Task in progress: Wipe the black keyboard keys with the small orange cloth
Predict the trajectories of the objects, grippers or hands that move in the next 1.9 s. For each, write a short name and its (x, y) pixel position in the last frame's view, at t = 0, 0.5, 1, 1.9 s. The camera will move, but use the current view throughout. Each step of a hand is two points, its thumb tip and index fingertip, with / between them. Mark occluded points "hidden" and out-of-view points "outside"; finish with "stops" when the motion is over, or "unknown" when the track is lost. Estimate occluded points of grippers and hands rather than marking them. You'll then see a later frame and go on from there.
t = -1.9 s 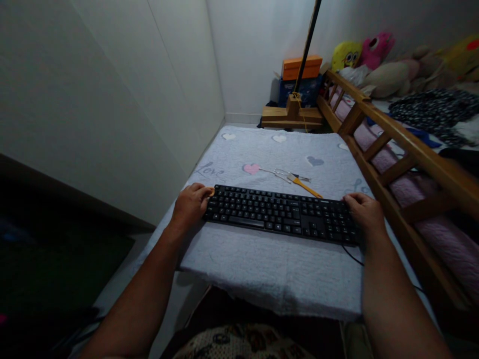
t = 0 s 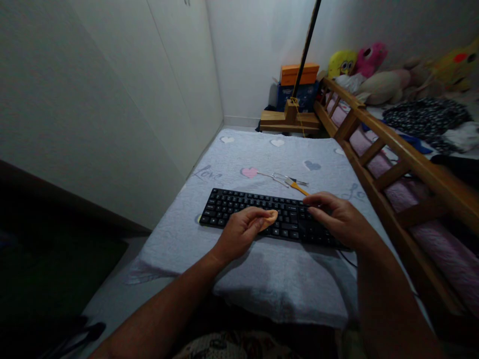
small orange cloth: (269, 218) (272, 230) (282, 206) (255, 193)
left hand: (265, 220)/(271, 217) (277, 226)/(275, 220) (271, 225)/(271, 224) (206, 174)/(204, 171)
right hand: (309, 209)/(303, 205) (281, 227)/(272, 221) (278, 202)/(280, 200) (260, 197)/(255, 197)

